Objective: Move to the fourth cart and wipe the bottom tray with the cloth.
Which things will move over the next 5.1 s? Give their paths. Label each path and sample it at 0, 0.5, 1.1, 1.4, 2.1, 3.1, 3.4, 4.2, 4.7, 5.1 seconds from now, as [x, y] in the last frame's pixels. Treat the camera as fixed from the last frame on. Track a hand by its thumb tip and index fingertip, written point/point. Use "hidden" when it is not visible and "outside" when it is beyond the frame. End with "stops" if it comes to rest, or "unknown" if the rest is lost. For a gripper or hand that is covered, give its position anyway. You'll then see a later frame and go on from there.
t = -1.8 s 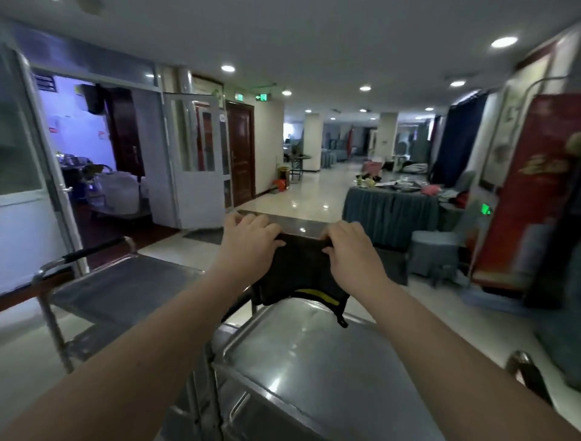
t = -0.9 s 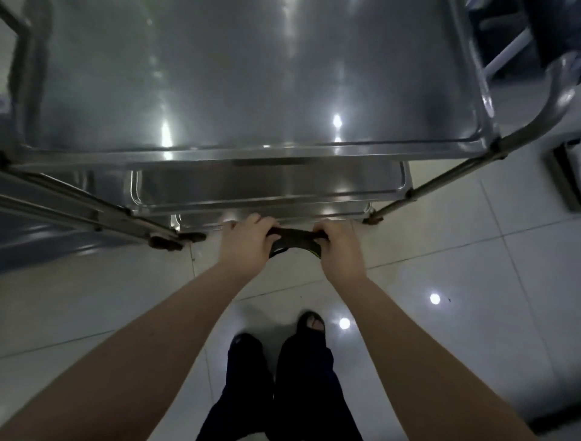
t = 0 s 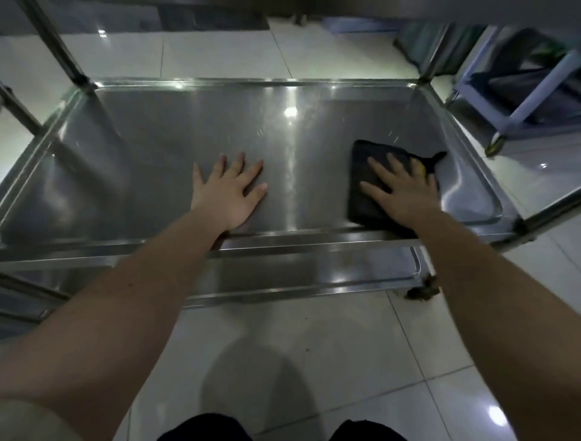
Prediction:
dark cloth with yellow patch: [393, 186] [306, 191] [317, 194] [453, 198] [459, 196] [422, 198] [261, 200] [147, 206] [57, 218] [200, 215]
left hand: [264, 184]/[260, 159] [256, 179]/[257, 156] [257, 184]/[257, 161] [260, 186]/[260, 163] [259, 188]/[258, 165] [258, 189]/[258, 165] [233, 174]/[231, 142] [198, 203]/[185, 174] [115, 215]/[99, 184] [247, 223]/[238, 190]
right hand: [363, 187]/[371, 159] [272, 200]/[276, 168] [282, 203]/[285, 169] [422, 200]/[428, 170] [424, 197]/[435, 173] [385, 198]/[396, 171] [236, 198]/[248, 167] [281, 213]/[293, 182] [274, 217]/[291, 184] [256, 225]/[263, 192]

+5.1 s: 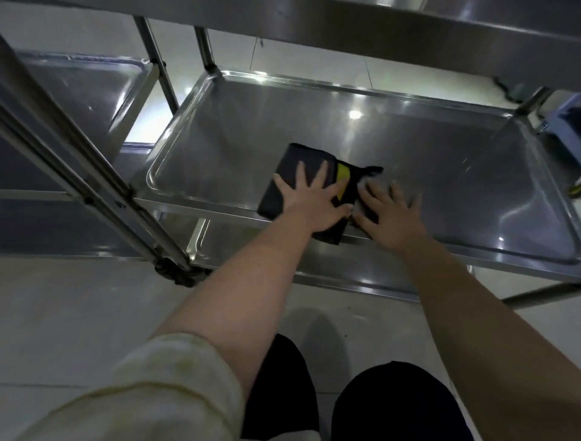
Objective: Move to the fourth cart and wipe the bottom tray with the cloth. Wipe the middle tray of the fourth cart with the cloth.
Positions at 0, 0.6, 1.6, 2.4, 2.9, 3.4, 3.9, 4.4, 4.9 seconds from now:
dark cloth with yellow patch: [310, 191] [204, 183] [318, 204] [343, 190] [506, 268] [441, 324] [423, 282] [430, 247] [432, 242]
left hand: [349, 205]/[344, 177] [248, 186]/[236, 158] [358, 217]/[354, 191] [323, 157]/[310, 152] [498, 237]/[481, 225] [430, 306]/[420, 301] [373, 255]/[372, 238] [372, 254]/[371, 236] [373, 252]/[367, 232]
right hand: [355, 209]/[363, 183] [331, 206]/[338, 179] [368, 179]/[373, 160] [382, 160]/[373, 151] [568, 253]/[559, 239] [465, 323]/[459, 316] [401, 273]/[413, 256] [407, 234]/[419, 220] [408, 232]/[419, 217]

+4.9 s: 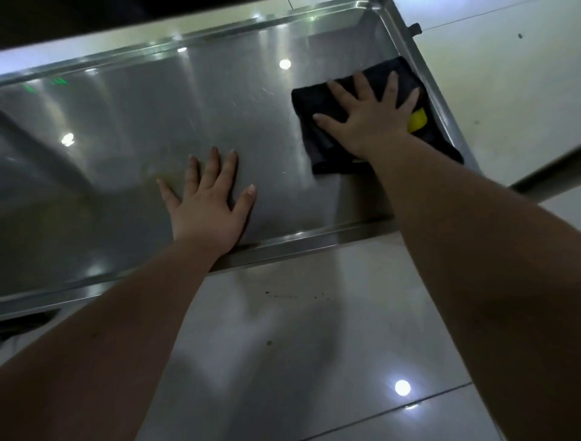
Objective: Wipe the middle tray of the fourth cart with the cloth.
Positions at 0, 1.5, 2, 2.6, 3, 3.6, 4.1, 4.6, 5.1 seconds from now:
dark cloth with yellow patch: [369, 121] [412, 164] [301, 209] [299, 183] [139, 177] [148, 234] [235, 226] [281, 208] [117, 262]
left hand: [250, 184]/[230, 149] [248, 189]/[229, 154] [216, 195]/[213, 160] [88, 225]/[77, 192] [82, 224]/[66, 189] [87, 227]/[75, 189] [92, 236]/[80, 202] [86, 245]/[72, 211] [77, 232]/[47, 188]
right hand: [313, 117]/[331, 82] [364, 173]/[367, 129] [248, 219]/[264, 169] [246, 174]/[273, 137] [86, 188]/[101, 151] [87, 252]/[99, 204] [181, 224]/[204, 179] [233, 202]/[260, 161] [133, 219]/[152, 184]

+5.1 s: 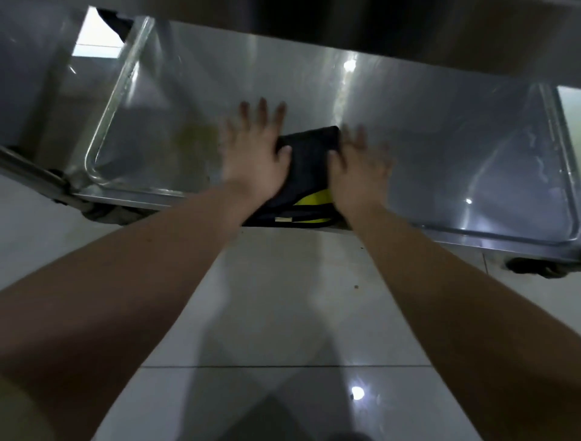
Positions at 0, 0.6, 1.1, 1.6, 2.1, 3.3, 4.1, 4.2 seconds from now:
dark cloth with yellow patch: [297, 178] [196, 147] [172, 158] [265, 182] [207, 173] [152, 120] [132, 137] [133, 139]
left hand: [287, 143]/[279, 101] [247, 149]/[232, 113] [224, 172]/[215, 129] [314, 205]/[306, 157] [264, 192]/[246, 138] [198, 126]/[185, 86] [183, 143]/[167, 103] [183, 143]/[168, 104]
right hand: [332, 149]/[344, 127] [327, 176]/[341, 146] [325, 178]/[341, 145] [327, 184]/[340, 148] [319, 182]/[338, 149] [237, 146]/[247, 116] [311, 196]/[312, 159] [357, 202]/[362, 166]

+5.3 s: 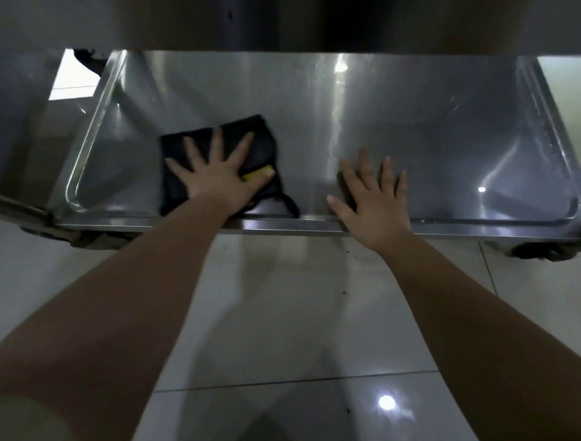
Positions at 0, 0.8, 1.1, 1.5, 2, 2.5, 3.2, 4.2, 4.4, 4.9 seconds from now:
dark cloth with yellow patch: [221, 167] [455, 185] [456, 182] [429, 177] [314, 197] [303, 202] hidden hidden hidden hidden
left hand: [271, 170]/[248, 134] [280, 174]/[272, 144] [283, 173]/[276, 143] [279, 174]/[271, 146] [263, 164]/[261, 144] [271, 162]/[265, 153] unknown
right hand: [331, 195]/[346, 159] [409, 182]/[416, 149] [404, 163]/[422, 135] [385, 179]/[397, 144] [266, 201]/[274, 165] [335, 179]/[340, 162] unknown

